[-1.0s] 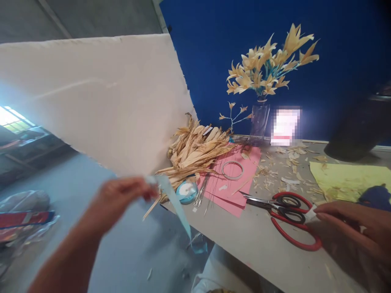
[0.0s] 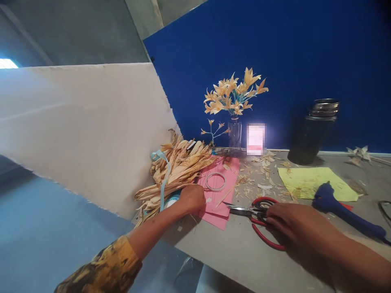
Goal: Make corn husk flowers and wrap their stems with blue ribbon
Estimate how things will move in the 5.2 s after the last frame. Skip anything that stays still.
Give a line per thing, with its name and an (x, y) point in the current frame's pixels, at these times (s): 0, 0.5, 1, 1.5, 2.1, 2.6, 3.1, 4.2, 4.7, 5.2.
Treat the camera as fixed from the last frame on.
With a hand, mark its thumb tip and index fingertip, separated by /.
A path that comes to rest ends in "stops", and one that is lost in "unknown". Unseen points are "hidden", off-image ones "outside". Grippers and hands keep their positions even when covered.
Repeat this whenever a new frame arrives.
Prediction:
large red-handled scissors: (258, 218) (258, 218) (258, 218) (258, 218) (258, 218) (258, 218) (258, 218) (271, 207) (286, 193) (292, 192)
small black-handled scissors: (252, 212) (252, 212) (252, 212) (252, 212) (252, 212) (254, 208) hidden (265, 185) stops
thin stem wire: hidden (191, 202) (190, 204) (183, 213) (228, 202) (248, 140) (252, 129) (252, 150) (265, 147) (283, 163)
left hand: (202, 199)/(202, 201) (196, 191)/(195, 189) (197, 194)/(192, 197) (188, 210)/(181, 215) (228, 196)/(223, 203) (238, 171)/(234, 174) (230, 166)/(228, 170) (227, 166)/(226, 169) (240, 179)/(235, 182) (245, 186)/(240, 190)
right hand: (269, 217)/(274, 227) (275, 212)/(278, 224) (273, 215)/(275, 226) (274, 213)/(275, 225) (270, 216)/(263, 216) (265, 206)/(264, 211) unknown

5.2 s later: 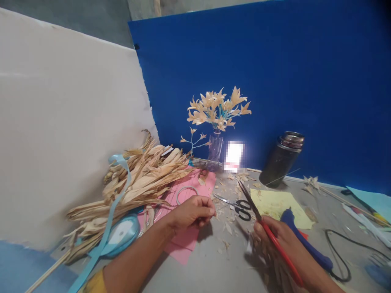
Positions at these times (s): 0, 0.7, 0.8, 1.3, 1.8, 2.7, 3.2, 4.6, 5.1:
large red-handled scissors: (264, 225) (268, 228) (267, 229) (256, 239) (245, 246) (254, 276) stops
thin stem wire: (258, 190) (258, 190) (257, 190) (246, 199) (223, 200) (287, 216) (294, 217) (255, 223) (255, 224)
single corn husk flower: hidden hidden hidden hidden hidden (256, 225) (255, 219) (243, 205) (253, 213)
left hand: (217, 213)/(212, 216) (203, 189)/(210, 205) (205, 193)/(212, 207) (219, 235)/(215, 236) (210, 208)/(206, 211) (246, 221)/(250, 225) (254, 218)/(249, 217) (249, 210)/(246, 211) (257, 219)/(256, 224)
right hand: (249, 224)/(263, 240) (252, 224)/(268, 243) (252, 225)/(266, 244) (248, 243)/(257, 253) (243, 257)/(254, 266) (295, 198)/(293, 204) (296, 197)/(290, 198) (261, 220)/(261, 248) (258, 228)/(264, 259)

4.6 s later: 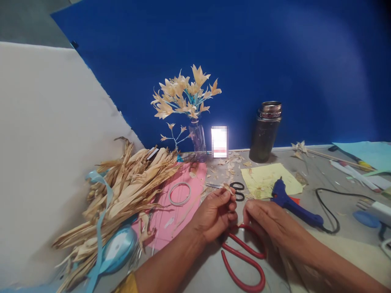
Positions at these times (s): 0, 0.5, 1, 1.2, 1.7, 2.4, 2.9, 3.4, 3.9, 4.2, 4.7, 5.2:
single corn husk flower: (228, 190) (238, 196) (239, 197) (240, 199) (239, 199) (234, 193) (237, 197) (239, 193) (237, 199) (231, 192) (236, 200) (237, 201)
left hand: (234, 194)/(233, 195) (242, 201)/(244, 205) (244, 203)/(244, 206) (244, 204)/(245, 207) (250, 207)/(247, 207) (241, 200)/(238, 204) (246, 202)/(243, 208) (243, 204)/(247, 200) (246, 206)/(245, 215) (240, 198)/(239, 203) (245, 204)/(242, 215) (247, 207)/(248, 223)
right hand: (246, 201)/(251, 227) (243, 210)/(255, 237) (243, 208)/(255, 236) (242, 207)/(255, 234) (240, 207)/(252, 233) (241, 206)/(253, 232) (242, 209)/(250, 235) (243, 204)/(252, 229) (240, 208)/(248, 236) (239, 209)/(241, 219) (245, 207)/(250, 220) (245, 212)/(251, 229)

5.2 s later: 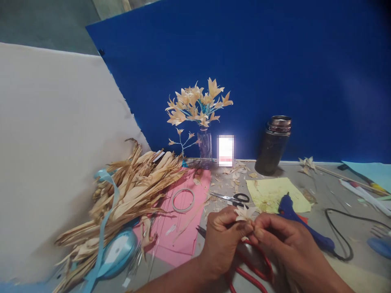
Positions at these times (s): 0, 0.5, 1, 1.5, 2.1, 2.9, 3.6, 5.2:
single corn husk flower: (245, 214) (248, 218) (250, 220) (236, 204) (250, 219) (242, 205) (242, 208) (252, 217)
left hand: (256, 222)/(256, 239) (257, 223)/(257, 234) (255, 223)/(255, 235) (246, 210)/(242, 218) (255, 226)/(251, 200) (255, 218)/(252, 224) (253, 219)/(250, 204) (246, 224)/(249, 212)
right hand: (253, 227)/(259, 246) (252, 223)/(256, 235) (253, 224)/(254, 232) (253, 227)/(256, 238) (252, 222)/(254, 232) (250, 227)/(251, 237) (248, 222)/(249, 230) (247, 220)/(246, 226)

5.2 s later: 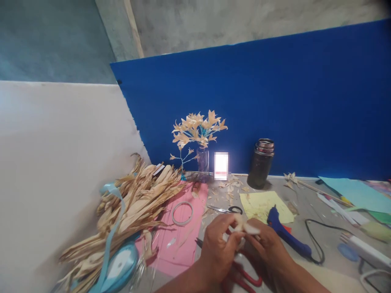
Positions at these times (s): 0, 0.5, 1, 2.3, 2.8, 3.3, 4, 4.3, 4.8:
single corn husk flower: (244, 227) (244, 224) (254, 190) (233, 193) (233, 192) (233, 192) (246, 209) (240, 210) (241, 220)
sprig of corn husk flowers: (290, 178) (290, 178) (290, 178) (290, 178) (290, 178) (329, 145) (259, 214) (249, 207) (259, 213)
left hand: (239, 233)/(241, 222) (246, 234)/(245, 229) (251, 238)/(251, 241) (238, 227)/(237, 231) unknown
right hand: (241, 230)/(240, 236) (244, 227)/(241, 231) (247, 225)/(245, 230) (271, 194)/(277, 203) (296, 184)/(299, 180) (308, 165)/(306, 170) (243, 227)/(246, 232) (243, 227)/(241, 231) (244, 231)/(242, 235)

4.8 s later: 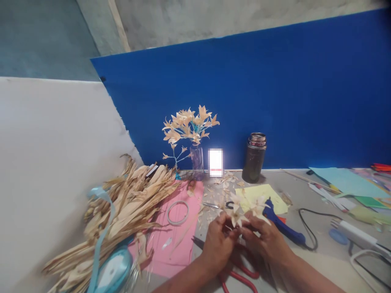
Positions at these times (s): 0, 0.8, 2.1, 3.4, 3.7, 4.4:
single corn husk flower: (236, 215) (246, 190) (229, 185) (235, 204) (242, 213) (230, 195)
sprig of corn husk flowers: (254, 207) (278, 208) (285, 227) (262, 209) (269, 212) (275, 198)
right hand: (240, 226)/(238, 230) (242, 224)/(243, 229) (248, 226)/(238, 218) (236, 227)/(233, 232) (240, 228)/(240, 235) (242, 226)/(243, 232)

